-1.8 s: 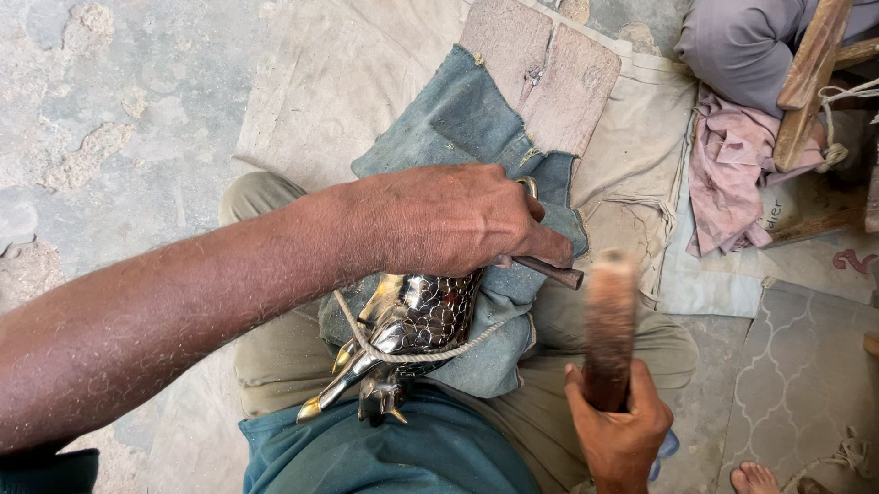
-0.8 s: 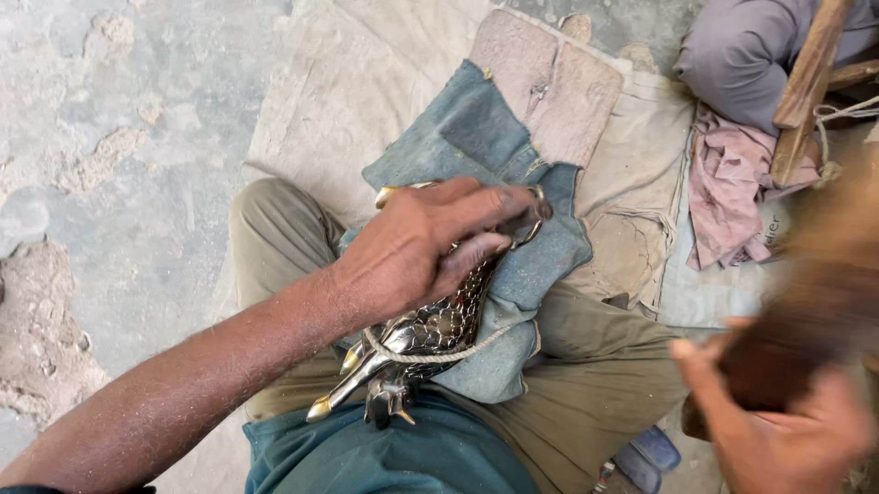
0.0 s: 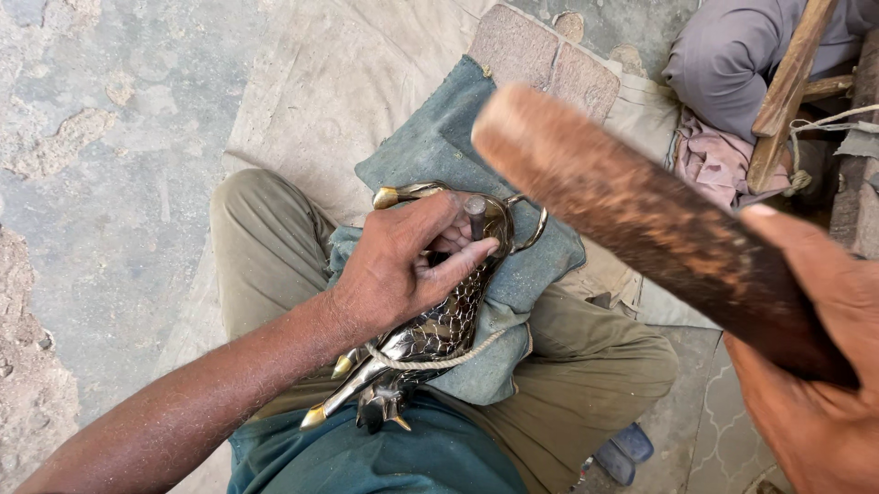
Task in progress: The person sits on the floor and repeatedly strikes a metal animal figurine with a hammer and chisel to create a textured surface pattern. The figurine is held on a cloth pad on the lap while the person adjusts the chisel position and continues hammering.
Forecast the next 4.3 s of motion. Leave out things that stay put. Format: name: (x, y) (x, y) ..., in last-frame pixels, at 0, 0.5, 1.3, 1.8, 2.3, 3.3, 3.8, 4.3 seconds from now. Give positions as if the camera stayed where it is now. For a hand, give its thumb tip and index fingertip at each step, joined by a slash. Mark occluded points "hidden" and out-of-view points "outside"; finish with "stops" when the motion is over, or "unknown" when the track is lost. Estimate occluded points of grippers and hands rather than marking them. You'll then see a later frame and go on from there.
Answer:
small metal chisel: (475, 222) (505, 221) (555, 260) (539, 243) (539, 229) (524, 239) (500, 215) (541, 244)
wooden mallet stick: (666, 236) (664, 218) (644, 333) (750, 341) (755, 367) (787, 293) (803, 271) (772, 375)
left hand: (486, 254)/(469, 224) (504, 257)/(503, 221) (523, 257)/(559, 239) (510, 264)/(554, 221) (526, 259)/(560, 202) (504, 257)/(523, 222) (498, 244)/(505, 199) (513, 262)/(554, 231)
right hand: (717, 314)/(735, 228) (707, 303)/(722, 224) (610, 364)/(657, 334) (659, 353)/(714, 333) (696, 347)/(737, 328) (677, 343)/(722, 309) (701, 345)/(722, 304) (689, 361)/(768, 326)

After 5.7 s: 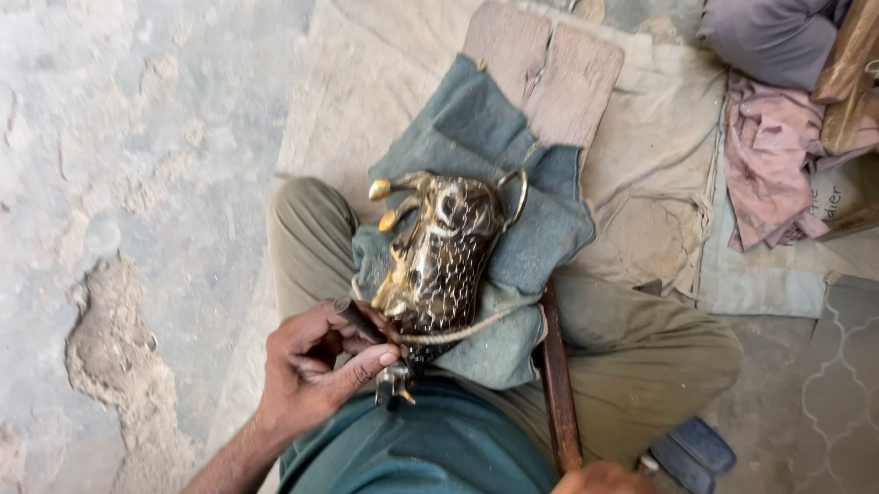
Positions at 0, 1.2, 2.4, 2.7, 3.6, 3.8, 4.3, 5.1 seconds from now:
small metal chisel: (360, 322) (547, 283) (545, 245) (536, 215) (512, 225) (531, 229) (542, 251) (544, 271)
wooden mallet stick: (558, 384) (598, 365) (692, 320) (717, 363) (668, 275) (666, 273) (595, 304) (595, 329)
left hand: (389, 351)/(382, 335) (542, 250)/(571, 272) (518, 239)/(562, 227) (519, 235)/(555, 197) (497, 248)/(515, 216) (501, 246)/(529, 216) (505, 233)/(556, 225) (538, 247)/(546, 254)
right hand: outside/(561, 480) (532, 340)/(556, 339) (607, 334)/(625, 335) (631, 340)/(651, 344) (628, 346)/(667, 323) (615, 342)/(648, 313) (576, 358)/(601, 348) (540, 351)/(558, 349)

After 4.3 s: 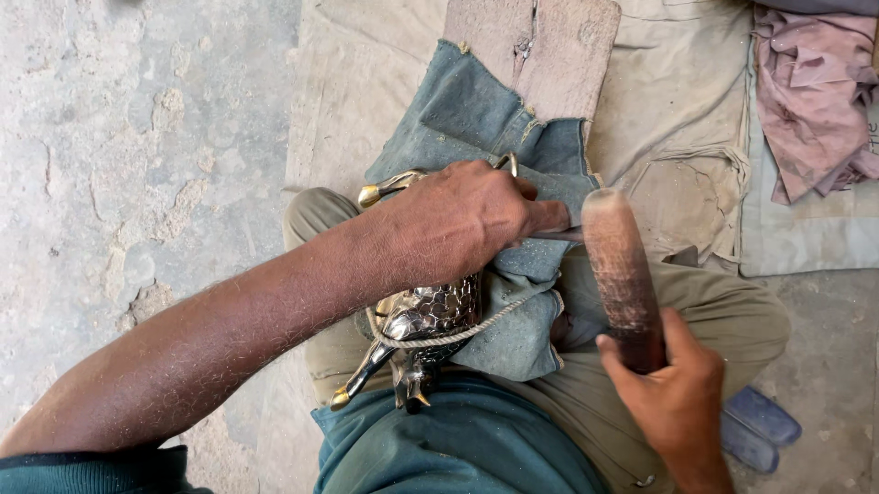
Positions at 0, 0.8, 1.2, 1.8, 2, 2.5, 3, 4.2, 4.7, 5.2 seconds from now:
small metal chisel: (552, 235) (556, 256) (545, 224) (545, 215) (541, 206) (521, 175) (501, 188) (537, 189) (575, 256) (580, 260)
wooden mallet stick: (622, 281) (627, 307) (725, 303) (776, 242) (715, 190) (781, 78) (819, 80) (681, 206) (724, 337) (691, 348)
left hand: (511, 220)/(565, 204) (546, 231)/(556, 238) (522, 240)/(567, 201) (524, 233)/(568, 199) (527, 217)/(557, 177) (500, 215)/(516, 171) (492, 218)/(500, 165) (525, 215)/(549, 169) (560, 228)/(603, 245) (552, 247)/(611, 248)
right hand: (606, 340)/(632, 327) (570, 334)/(589, 331) (606, 341)/(654, 310) (657, 297)/(688, 256) (668, 276)/(698, 232) (710, 233)/(710, 160) (749, 219)/(764, 136) (721, 268)/(743, 220) (608, 356)/(647, 332) (621, 367)/(650, 365)

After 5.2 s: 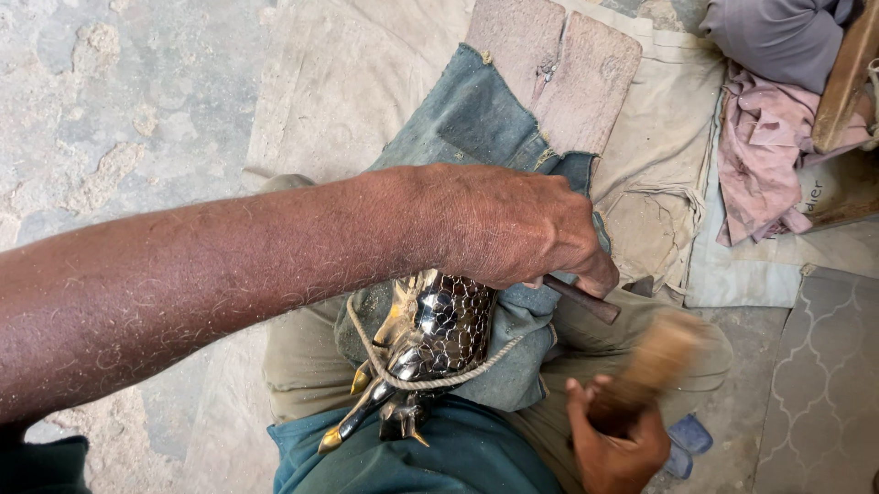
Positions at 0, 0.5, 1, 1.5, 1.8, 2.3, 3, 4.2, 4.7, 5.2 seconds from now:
small metal chisel: (577, 295) (585, 284) (586, 280) (579, 314) (608, 289) (593, 297) (593, 307) (581, 244) (556, 200) (531, 188)
wooden mallet stick: (646, 373) (689, 383) (706, 388) (672, 417) (694, 405) (674, 397) (643, 386) (769, 325) (695, 207) (678, 127)
left hand: (551, 278)/(608, 286) (577, 253)/(617, 271) (542, 280)/(610, 265) (576, 291)/(599, 308) (596, 265)/(641, 289) (589, 267)/(636, 290) (598, 274)/(626, 297) (549, 261)/(603, 222) (522, 238)/(551, 185) (518, 232)/(524, 177)
right hand: (581, 386)/(607, 386) (595, 390)/(620, 384) (608, 396)/(636, 389) (610, 390)/(637, 398) (598, 383)/(630, 380) (578, 393)/(617, 386) (587, 398)/(619, 399) (648, 364)/(700, 333) (710, 292)/(722, 219) (723, 221)/(732, 181)

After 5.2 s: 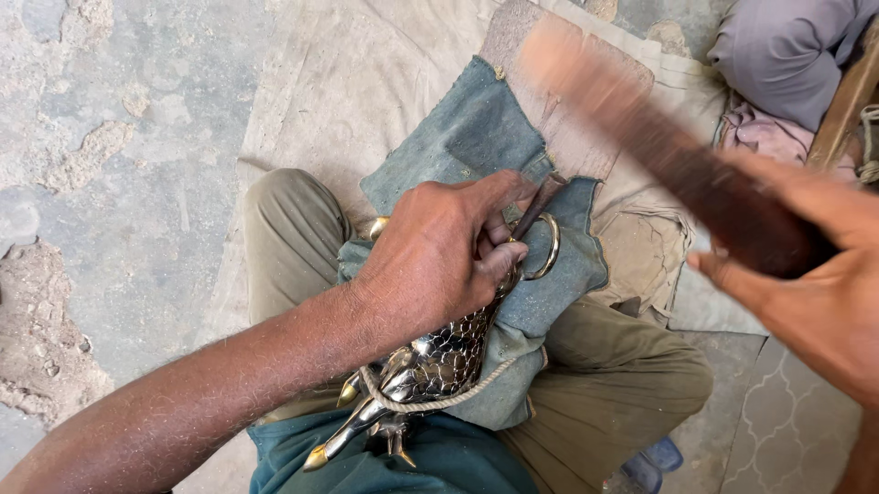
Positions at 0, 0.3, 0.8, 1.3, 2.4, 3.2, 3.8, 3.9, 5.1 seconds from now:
small metal chisel: (533, 210) (535, 209) (580, 257) (578, 292) (581, 292) (576, 293) (575, 267) (587, 245) (556, 219)
wooden mallet stick: (680, 158) (699, 219) (748, 361) (645, 381) (634, 384) (669, 412) (641, 338) (725, 365) (651, 245)
left hand: (517, 253)/(527, 200) (517, 248)/(536, 192) (543, 281)/(600, 237) (554, 292)/(610, 280) (537, 286)/(609, 292) (535, 289)/(601, 291) (537, 240)/(591, 251) (544, 247)/(603, 233) (517, 243)/(563, 196)
right hand: (715, 255)/(727, 216) (732, 289)/(752, 224) (628, 403)/(675, 368) (603, 422)/(639, 407) (554, 406)/(627, 382) (567, 418)/(633, 388) (587, 385)/(645, 354) (604, 382)/(667, 354) (657, 315)/(693, 249)

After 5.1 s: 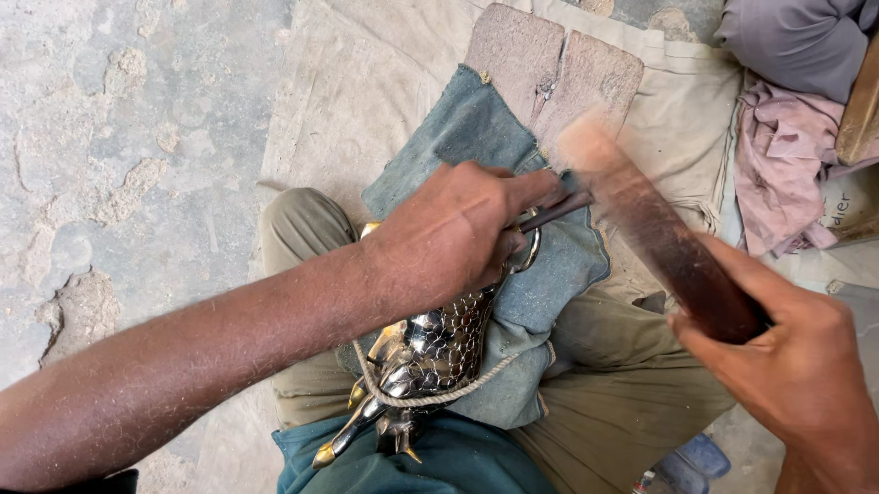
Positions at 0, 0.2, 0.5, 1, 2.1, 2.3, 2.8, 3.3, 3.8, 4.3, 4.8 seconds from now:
small metal chisel: (552, 213) (541, 207) (553, 199) (566, 239) (544, 202) (540, 193) (541, 204) (495, 196) (474, 201) (559, 219) (567, 269)
wooden mallet stick: (659, 233) (800, 213) (822, 280) (741, 305) (698, 348) (758, 315) (667, 242) (653, 199) (657, 166) (744, 314) (648, 360)
left hand: (516, 240)/(556, 189) (501, 239)/(541, 186) (523, 235)/(555, 175) (530, 250)/(586, 208) (519, 229)/(547, 183) (510, 224)/(538, 173) (510, 229)/(545, 171) (491, 236)/(495, 181) (486, 233)/(467, 213) (528, 237)/(577, 199) (533, 247)/(600, 260)
right hand: (672, 305)/(704, 235) (690, 280)/(731, 222) (720, 309)/(736, 256) (648, 367)/(693, 328) (618, 373)/(662, 346) (644, 364)/(690, 327) (691, 310)/(731, 242) (722, 257)/(720, 173) (729, 263)/(787, 164) (635, 367)/(667, 340) (579, 390)/(618, 371)

